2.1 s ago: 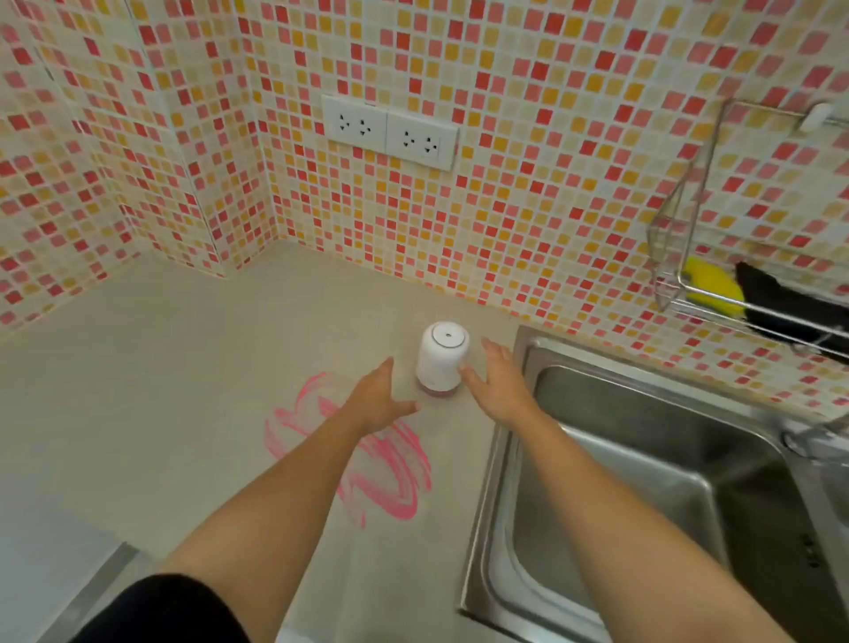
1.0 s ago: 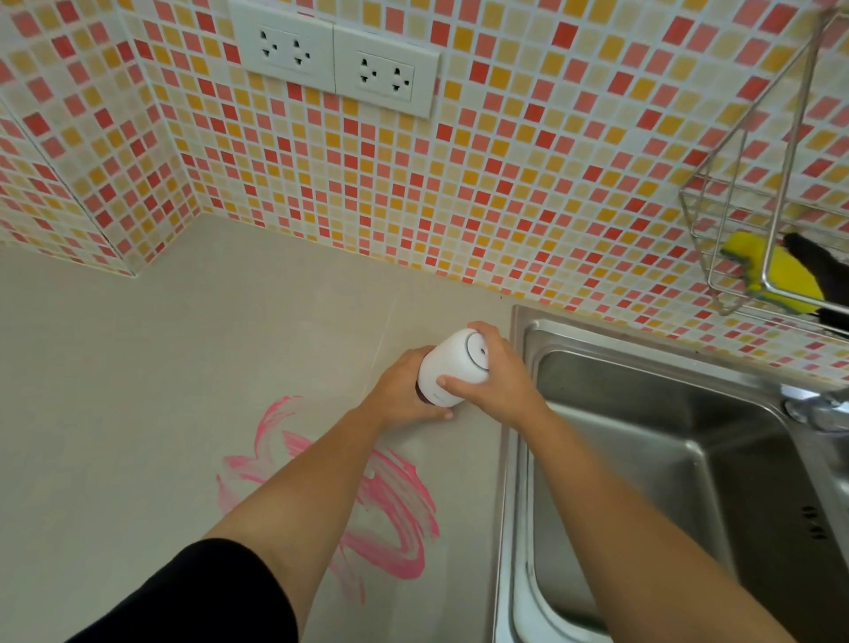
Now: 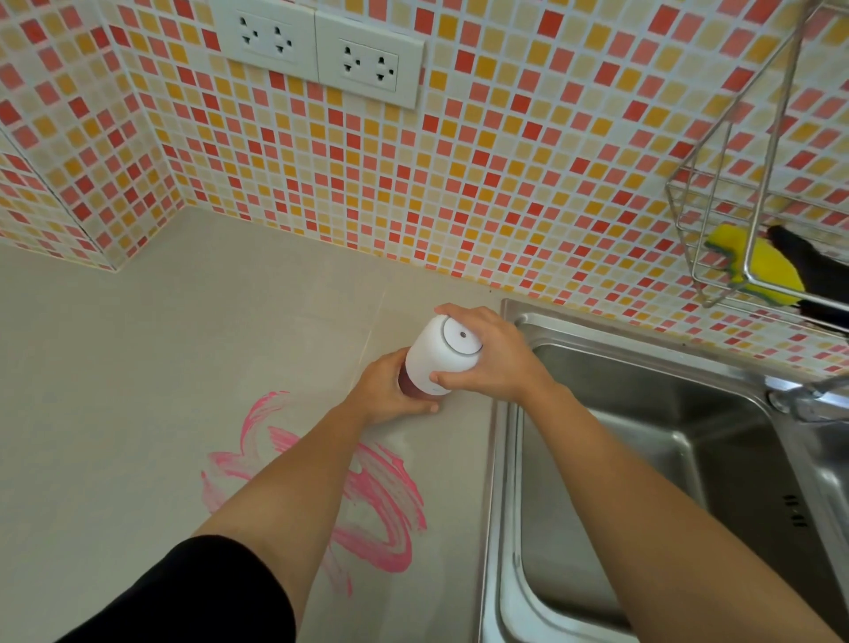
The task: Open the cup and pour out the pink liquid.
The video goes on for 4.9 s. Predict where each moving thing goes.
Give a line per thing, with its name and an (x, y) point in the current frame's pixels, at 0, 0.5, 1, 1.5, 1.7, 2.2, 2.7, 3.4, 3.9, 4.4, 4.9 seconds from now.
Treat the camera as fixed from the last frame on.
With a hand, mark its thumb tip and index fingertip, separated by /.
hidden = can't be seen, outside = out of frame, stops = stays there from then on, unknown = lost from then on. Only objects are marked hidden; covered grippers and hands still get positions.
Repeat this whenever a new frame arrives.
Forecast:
white cylindrical cup lid: (442, 353) (469, 325) (510, 329) (480, 332) stops
clear plastic cup: (413, 381) (425, 373) (428, 367) (424, 367) (422, 367) (422, 364) (501, 405) (698, 476) (678, 459) (701, 445) (757, 441)
left hand: (440, 408)/(430, 354) (433, 409)/(423, 349) (429, 409)/(422, 353) (429, 410)/(419, 354) (429, 410)/(414, 353) (437, 403)/(417, 344) (516, 455)/(500, 381) (710, 517)/(694, 448) (652, 465)/(686, 424) (673, 463)/(715, 425) (792, 485)/(758, 432)
right hand: (435, 375)/(438, 306) (463, 340)/(487, 280) (502, 340)/(521, 339) (455, 364)/(489, 325) (453, 364)/(489, 326) (471, 419)/(484, 389) (569, 450)/(593, 426) (807, 560)/(842, 542) (820, 565)/(840, 540) (817, 564)/(835, 542) (845, 481)/outside

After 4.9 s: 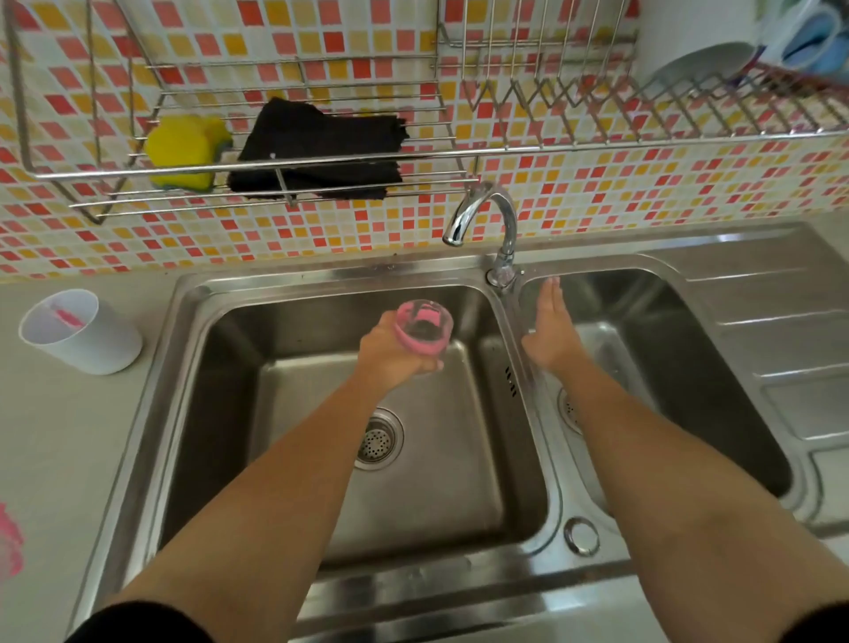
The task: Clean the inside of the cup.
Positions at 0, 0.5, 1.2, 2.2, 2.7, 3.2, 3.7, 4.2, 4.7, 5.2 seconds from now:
clear plastic cup: (423, 330) (437, 301) (437, 319) (439, 316) (440, 317) (355, 327) (215, 329) (190, 335) (243, 337) (292, 369)
yellow and green sponge: (186, 150) (186, 150) (186, 150) (186, 150) (186, 150) (186, 150) (179, 140) (169, 107) (288, 279) (325, 360)
chrome faucet handle: (511, 274) (499, 279) (493, 286) (490, 280) (511, 275) hidden hidden hidden (494, 290) (494, 290)
left hand: (446, 364)/(423, 321) (463, 336)/(430, 287) (460, 356)/(432, 303) (458, 353)/(430, 296) (459, 353)/(431, 293) (381, 369)/(349, 296) (247, 373)/(204, 290) (221, 378)/(183, 292) (275, 389)/(247, 295) (311, 427)/(309, 331)
right hand: (529, 336)/(548, 282) (510, 328)/(487, 274) (505, 366)/(516, 331) (486, 291)/(486, 281) (525, 278)/(522, 269) (391, 158)/(397, 203) (148, 171)/(147, 130) (167, 96)/(145, 71) (313, 307)/(259, 242) (351, 368)/(328, 375)

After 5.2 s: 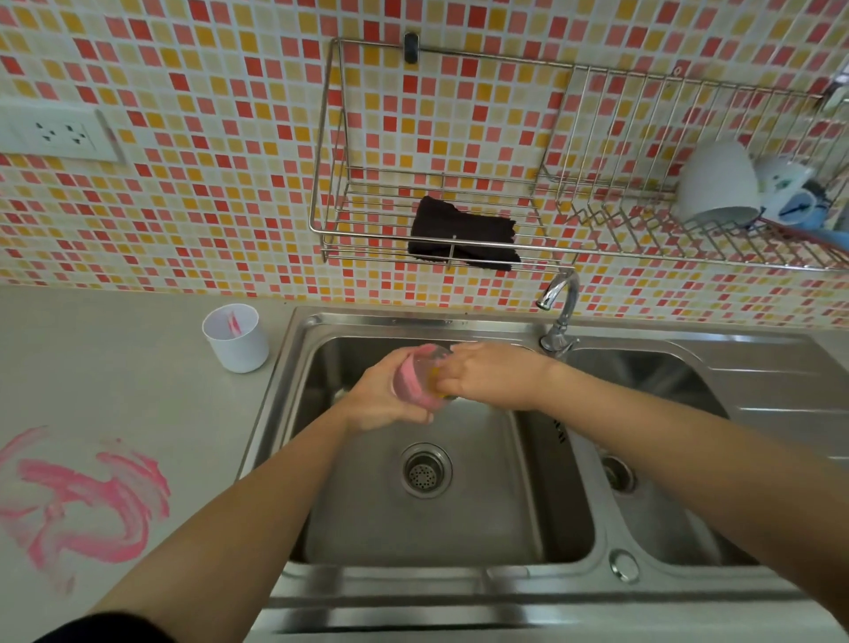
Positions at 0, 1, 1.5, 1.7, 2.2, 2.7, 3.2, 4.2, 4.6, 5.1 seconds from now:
clear plastic cup: (421, 379) (446, 392) (452, 391) (454, 392) (460, 391) (461, 399) (469, 387) (473, 374) stops
yellow and green sponge: (439, 378) (484, 415) (482, 419) (485, 421) (493, 425) (497, 430) (485, 413) (495, 406) (495, 414) (502, 407)
left hand: (432, 424)/(434, 354) (452, 431)/(449, 366) (457, 431)/(456, 363) (459, 432)/(459, 364) (468, 438)/(464, 364) (462, 438)/(460, 374) (466, 427)/(464, 360) (472, 413)/(466, 341) (472, 424)/(470, 350) (478, 421)/(470, 350)
right hand: (466, 384)/(445, 388) (503, 416)/(467, 410) (501, 417)/(472, 420) (504, 409)/(484, 410) (510, 420)/(499, 422) (503, 423)/(471, 421) (509, 424)/(463, 411) (517, 397)/(480, 386) (514, 414)/(465, 402) (537, 413)/(472, 398)

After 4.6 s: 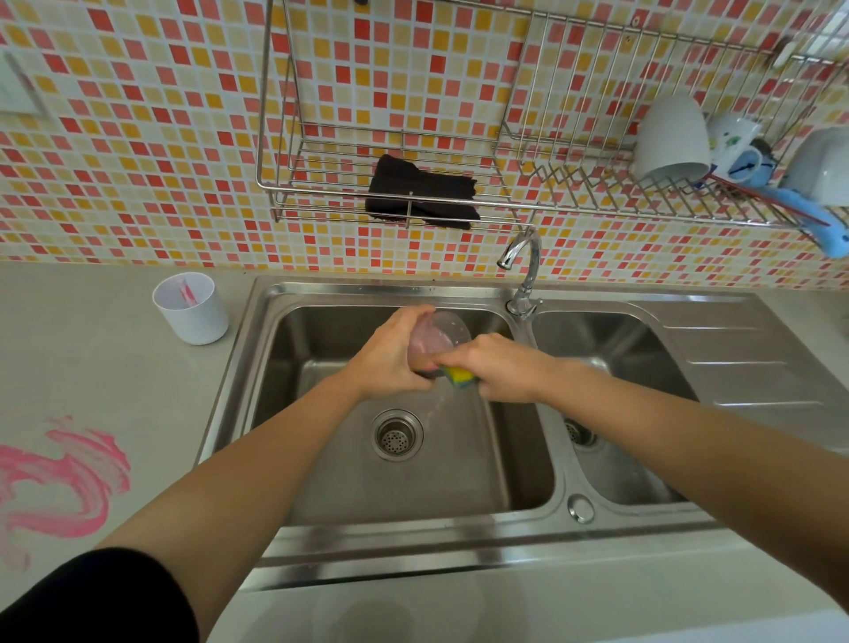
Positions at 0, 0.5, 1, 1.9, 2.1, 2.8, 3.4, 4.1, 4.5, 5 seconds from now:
clear plastic cup: (436, 342) (440, 338) (444, 334) (448, 340) (450, 341) (450, 349) (431, 345) (414, 344) (398, 340) (354, 317)
yellow and green sponge: (459, 374) (465, 366) (478, 370) (468, 365) (482, 367) (479, 382) (454, 354) (474, 377) (466, 370) (391, 111)
left hand: (436, 383)/(432, 311) (441, 380)/(433, 312) (445, 377)/(433, 297) (443, 383)/(430, 316) (449, 381)/(432, 315) (455, 392)/(443, 320) (449, 381)/(425, 325) (439, 381)/(400, 331) (421, 378)/(384, 325) (381, 359)/(349, 297)
right hand: (476, 372)/(428, 362) (497, 369)/(434, 357) (497, 360)/(452, 351) (490, 377)/(447, 368) (491, 371)/(451, 365) (496, 379)/(450, 373) (467, 367)/(434, 346) (479, 384)/(459, 380) (480, 367)/(466, 368) (383, 121)/(385, 89)

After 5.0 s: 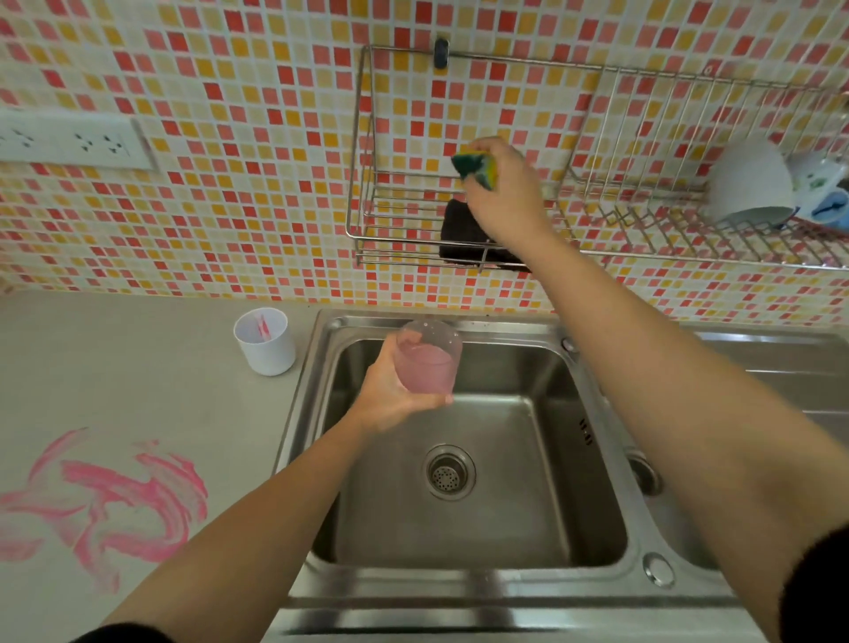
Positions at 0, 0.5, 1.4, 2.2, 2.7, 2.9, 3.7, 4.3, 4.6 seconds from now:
clear plastic cup: (427, 358) (384, 354) (468, 421) (494, 399) (522, 388) (533, 375) (544, 384) stops
yellow and green sponge: (475, 167) (448, 190) (409, 224) stops
left hand: (454, 402)/(422, 338) (411, 395)/(377, 331) (482, 457)/(464, 394) (465, 405)/(512, 380) (560, 403)/(507, 377) (564, 393)/(518, 363) (556, 404)/(534, 364) (559, 391)/(538, 355) (560, 389)/(541, 347)
right hand: (468, 176)/(469, 147) (370, 219)/(399, 206) (579, 457)/(604, 436) (588, 482)/(606, 450) (603, 419)/(622, 384) (599, 384)/(609, 333) (581, 428)/(598, 399) stops

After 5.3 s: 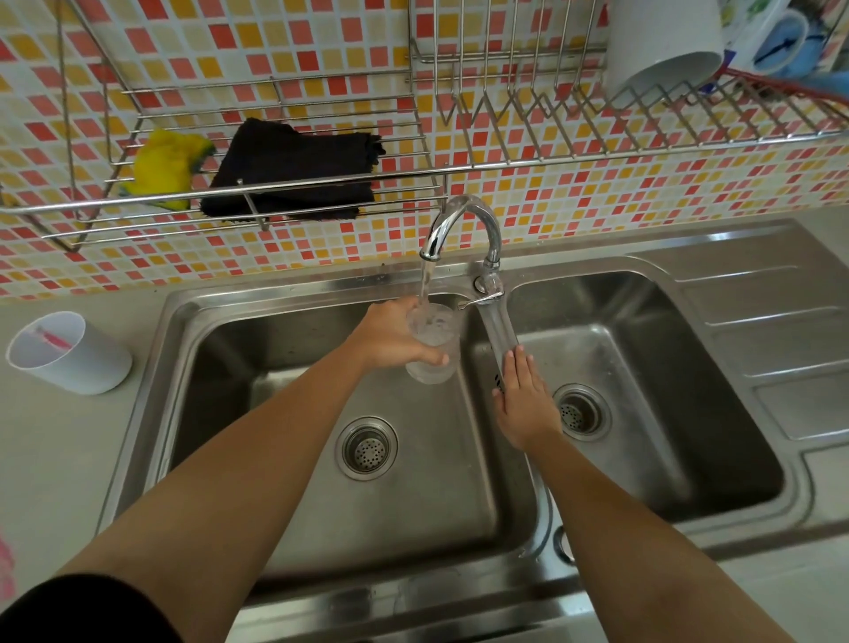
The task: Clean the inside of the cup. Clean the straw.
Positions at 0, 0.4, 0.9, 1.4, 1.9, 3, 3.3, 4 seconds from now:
clear plastic cup: (432, 342) (418, 342) (406, 355) (390, 399) (370, 366) outside outside outside
chrome faucet handle: (482, 298) (481, 287) (492, 285) stops
left hand: (446, 356)/(429, 307) (430, 362)/(417, 307) (424, 376)/(406, 325) (397, 423)/(391, 361) (381, 400)/(412, 353) outside outside outside
right hand: (497, 386)/(512, 351) (486, 322)/(474, 287) (502, 280)/(495, 279) (496, 383)/(509, 348) (500, 385)/(510, 348) (163, 427)/(188, 390) (96, 452)/(132, 402) (88, 439)/(142, 386)

